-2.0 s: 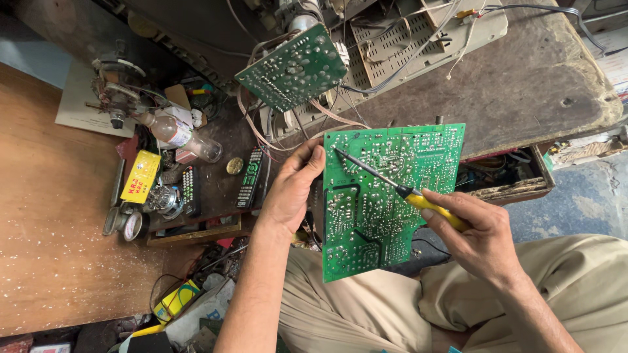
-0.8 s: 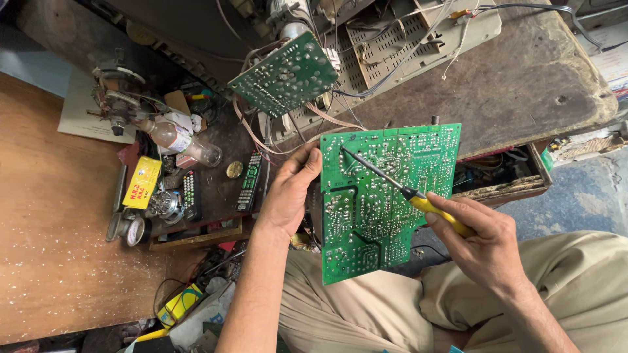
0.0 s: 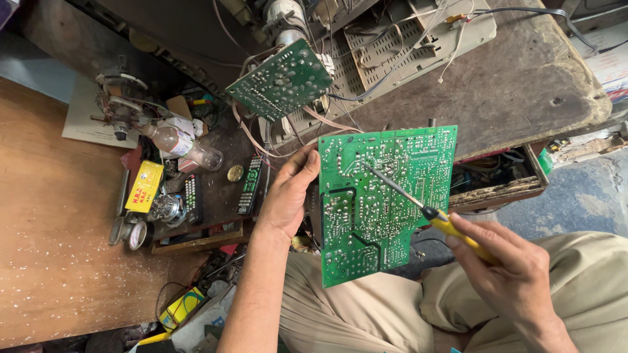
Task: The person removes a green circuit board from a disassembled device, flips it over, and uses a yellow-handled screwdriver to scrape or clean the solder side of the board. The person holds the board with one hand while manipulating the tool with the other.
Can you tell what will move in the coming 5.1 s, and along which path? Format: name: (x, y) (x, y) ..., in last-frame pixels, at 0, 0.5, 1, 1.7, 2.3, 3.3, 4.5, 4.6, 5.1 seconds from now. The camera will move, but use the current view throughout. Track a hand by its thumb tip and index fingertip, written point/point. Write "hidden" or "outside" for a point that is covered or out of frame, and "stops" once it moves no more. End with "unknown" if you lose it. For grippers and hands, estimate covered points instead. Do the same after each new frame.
yellow-handled screwdriver: (430, 213) (432, 235) (436, 215) (409, 203) (413, 206) stops
left hand: (315, 155)/(323, 147) (315, 152)/(325, 144) (304, 161)/(315, 156) (294, 171)/(307, 162) (304, 173)/(313, 163) (354, 133)/(364, 111) (340, 139)/(346, 113) (339, 141)/(343, 114) (336, 142)/(338, 118)
right hand: (454, 243)/(456, 214) (455, 265)/(455, 236) (458, 249)/(462, 220) (432, 235)/(431, 206) (438, 235)/(437, 207) stops

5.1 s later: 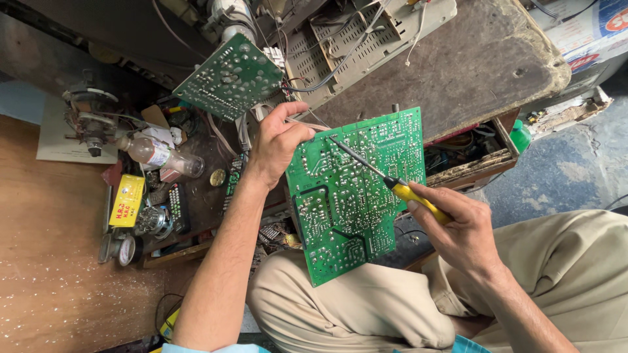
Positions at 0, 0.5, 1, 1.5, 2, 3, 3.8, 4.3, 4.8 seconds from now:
yellow-handled screwdriver: (391, 182) (389, 184) (388, 185) (390, 189) (417, 189) (395, 186) (395, 185) (403, 191) (390, 188)
left hand: (307, 131)/(308, 108) (307, 131)/(306, 107) (310, 130)/(307, 107) (312, 129)/(309, 107) (311, 128)/(308, 105) (320, 125)/(308, 108) stops
right hand: (412, 208)/(411, 184) (410, 209)/(409, 185) (409, 211)/(409, 187) (410, 214)/(409, 192) (437, 218)/(440, 195) (416, 210)/(415, 188) (415, 208)/(415, 184) (423, 217)/(424, 193) (409, 214)/(410, 190)

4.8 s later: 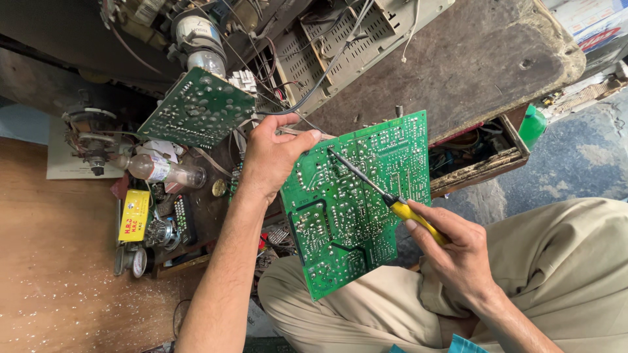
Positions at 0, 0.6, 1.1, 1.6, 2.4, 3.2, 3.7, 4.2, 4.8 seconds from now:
yellow-handled screwdriver: (390, 200) (387, 201) (388, 201) (394, 202) (388, 202) (392, 204) (390, 203) (387, 204) (424, 183)
right hand: (411, 227)/(411, 202) (407, 226)/(408, 202) (411, 230)/(411, 204) (417, 231)/(417, 205) (410, 228)/(408, 204) (413, 231)/(413, 207) (410, 231)/(410, 207) (408, 232)/(409, 208) (446, 217)/(448, 190)

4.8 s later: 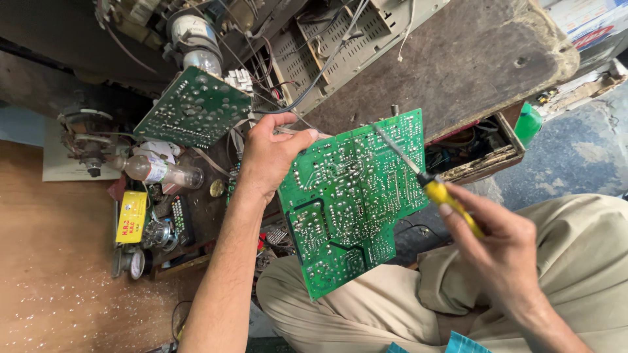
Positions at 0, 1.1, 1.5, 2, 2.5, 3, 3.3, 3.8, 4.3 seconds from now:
yellow-handled screwdriver: (425, 179) (398, 191) (393, 192) (401, 195) (392, 195) (403, 200) (402, 204) (390, 198) (423, 191)
right hand: (447, 214)/(449, 187) (423, 217)/(421, 192) (418, 216)/(414, 190) (429, 226)/(426, 196) (416, 224)/(415, 197) (429, 234)/(430, 206) (428, 236)/(429, 209) (415, 228)/(414, 202) (449, 228)/(449, 201)

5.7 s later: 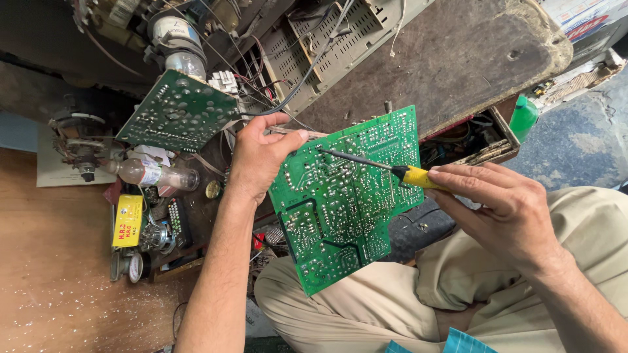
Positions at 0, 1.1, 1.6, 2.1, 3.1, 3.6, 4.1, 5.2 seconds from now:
yellow-handled screwdriver: (400, 173) (474, 118) (415, 176) (401, 175) (402, 174) (404, 168) (474, 111) (400, 176)
right hand: (436, 196)/(434, 174) (512, 157)/(515, 131) (456, 206)/(456, 180) (436, 201)/(433, 176) (434, 199)/(432, 181) (438, 188)/(431, 160) (501, 146)/(508, 115) (435, 203)/(430, 177)

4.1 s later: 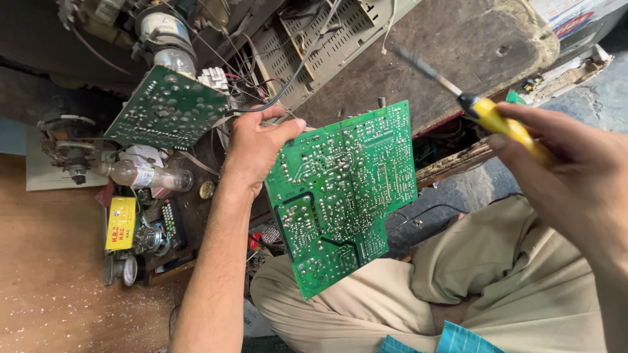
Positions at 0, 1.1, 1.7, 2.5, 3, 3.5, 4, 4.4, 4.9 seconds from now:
yellow-handled screwdriver: (469, 102) (396, 168) (403, 170) (397, 163) (473, 104) (421, 170) (390, 184) (384, 184) (421, 170)
right hand: (496, 137)/(502, 106) (430, 196)/(426, 170) (439, 196)/(434, 168) (433, 187)/(428, 162) (499, 152)/(509, 122) (448, 203)/(451, 182) (413, 208)/(416, 190) (406, 207)/(409, 188) (454, 198)/(457, 174)

